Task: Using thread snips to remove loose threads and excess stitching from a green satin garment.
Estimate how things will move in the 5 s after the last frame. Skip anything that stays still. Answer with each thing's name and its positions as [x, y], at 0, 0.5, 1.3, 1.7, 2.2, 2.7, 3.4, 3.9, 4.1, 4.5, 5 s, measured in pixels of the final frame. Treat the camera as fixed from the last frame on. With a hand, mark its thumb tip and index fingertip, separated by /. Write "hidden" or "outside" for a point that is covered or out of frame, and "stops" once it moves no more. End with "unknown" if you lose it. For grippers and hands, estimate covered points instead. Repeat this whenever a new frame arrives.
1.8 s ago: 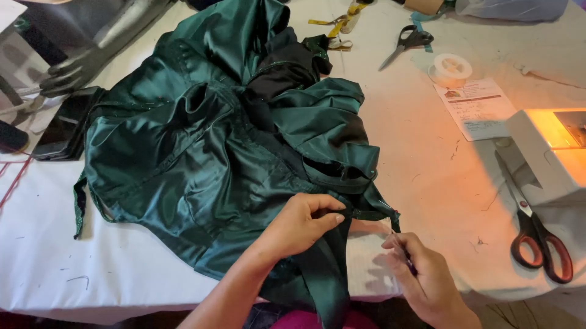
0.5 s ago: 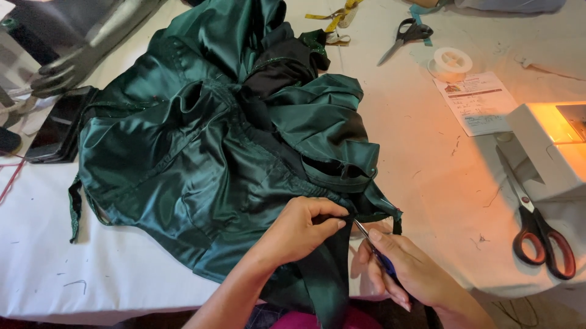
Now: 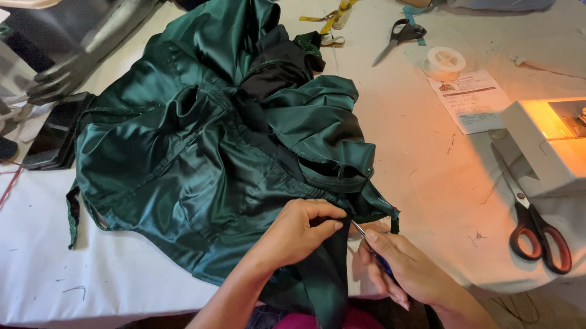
blue-handled thread snips: [378, 256] [374, 228] [413, 233] [367, 244] [364, 247] [365, 247] [393, 226] [551, 252] [530, 245] [465, 225] [371, 195]
left hand: [339, 223]/[348, 215] [345, 236]/[342, 222] [309, 210]/[318, 204] [311, 209]/[329, 203] [310, 211]/[332, 203] [310, 213]/[333, 206] [309, 212]/[331, 205] [298, 213]/[314, 207] [297, 224]/[306, 214] [242, 201]/[239, 179] [328, 208]/[332, 200]
right hand: [368, 231]/[364, 266] [361, 228]/[356, 215] [410, 217]/[380, 221] [359, 210]/[339, 248] [348, 217]/[344, 245] [346, 217]/[347, 246] [400, 202]/[371, 211] [532, 146]/[521, 155] [555, 140]/[551, 141] [423, 233]/[433, 200] [349, 201]/[352, 196]

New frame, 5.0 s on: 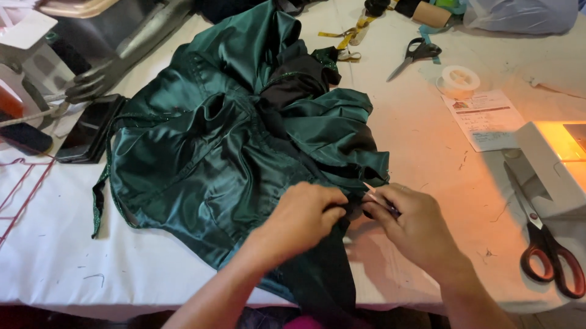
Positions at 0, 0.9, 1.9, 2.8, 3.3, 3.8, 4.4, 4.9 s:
blue-handled thread snips: [385, 203] [367, 245] [361, 230] [394, 209] [369, 247] stops
left hand: [342, 213]/[346, 206] [340, 202]/[343, 204] [340, 203]/[343, 205] [335, 201]/[343, 200] stops
right hand: [363, 208]/[366, 204] [359, 218]/[351, 242] [356, 224]/[353, 240] [374, 205]/[374, 199] [361, 217]/[343, 240] [359, 218]/[346, 237] [362, 214]/[351, 235] [360, 216]/[345, 242]

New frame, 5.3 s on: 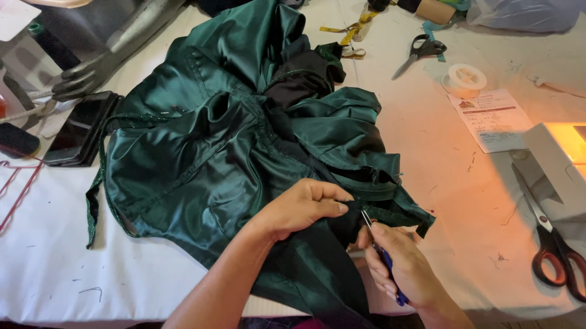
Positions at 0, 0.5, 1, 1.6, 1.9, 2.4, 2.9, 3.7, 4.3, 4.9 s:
blue-handled thread snips: [383, 255] [383, 256] [392, 217] [399, 257] [377, 246] [375, 244] [376, 243] [374, 241] [385, 213] [407, 202]
left hand: [347, 209]/[356, 205] [345, 210]/[353, 207] [339, 210]/[346, 207] [319, 203]/[339, 202] [321, 203]/[341, 204] [320, 204]/[341, 204] [320, 205]/[345, 198] [319, 206]/[346, 198] [333, 204]/[340, 208] [318, 203]/[325, 195]
right hand: [375, 225]/[359, 249] [375, 224]/[365, 250] [376, 211]/[376, 203] [394, 222]/[363, 241] [367, 212]/[350, 236] [362, 211]/[353, 234] [364, 209]/[354, 234] [362, 208]/[352, 232] [362, 216]/[369, 197] [379, 201]/[384, 189]

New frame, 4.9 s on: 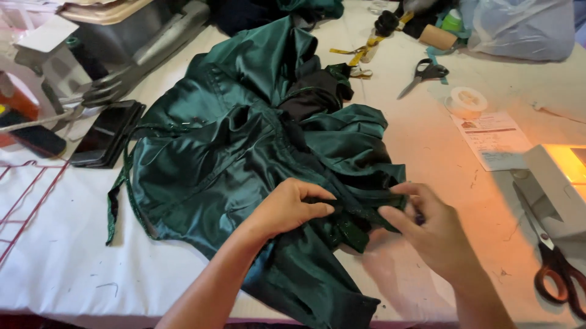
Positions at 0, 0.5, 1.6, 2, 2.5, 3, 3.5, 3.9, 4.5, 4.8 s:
blue-handled thread snips: [414, 212] [366, 249] [364, 244] [365, 249] [365, 249] [364, 250] [365, 259] [365, 222] [390, 246] [373, 248]
right hand: [388, 209]/[393, 199] [356, 216]/[341, 241] [355, 211]/[344, 233] [355, 219]/[345, 242] [354, 218]/[345, 240] [352, 218]/[345, 241] [351, 227]/[349, 249] [352, 220]/[365, 227] [381, 215]/[358, 223] [357, 210]/[343, 235]

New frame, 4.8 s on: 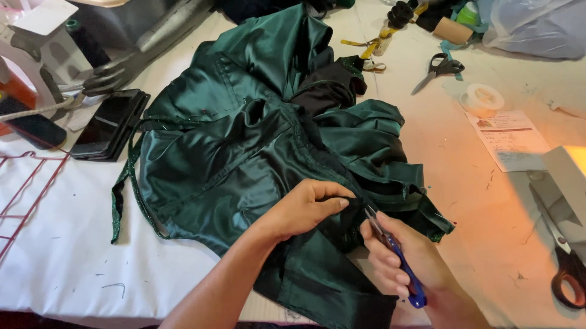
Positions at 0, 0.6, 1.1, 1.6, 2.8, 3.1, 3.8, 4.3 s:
blue-handled thread snips: [395, 253] [390, 250] [387, 250] [407, 216] [383, 249] [389, 251] [390, 249] [393, 253]
left hand: [346, 201]/[358, 202] [347, 204]/[358, 204] [348, 204]/[359, 205] [354, 213]/[350, 207] [346, 200]/[359, 202] stops
right hand: [377, 213]/[363, 238] [371, 211]/[363, 232] [370, 211]/[362, 233] [377, 224]/[385, 217] [381, 212]/[354, 236] [376, 215]/[364, 238] [372, 211]/[366, 233] [379, 216]/[371, 236]

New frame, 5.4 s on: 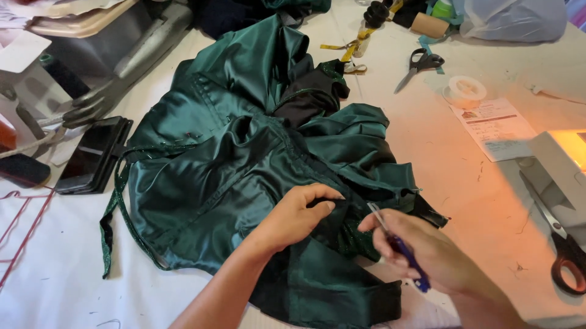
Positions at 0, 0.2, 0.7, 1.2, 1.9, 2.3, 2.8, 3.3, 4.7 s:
blue-handled thread snips: [400, 248] [385, 249] [379, 244] [376, 246] [377, 248] [376, 246] [375, 245] [375, 244] [370, 247]
right hand: [388, 214]/[364, 232] [368, 213]/[354, 236] [361, 209]/[352, 230] [359, 209]/[352, 231] [359, 211]/[351, 231] [357, 210]/[349, 230] [357, 208]/[350, 227] [357, 207]/[349, 227] [352, 211]/[344, 232]

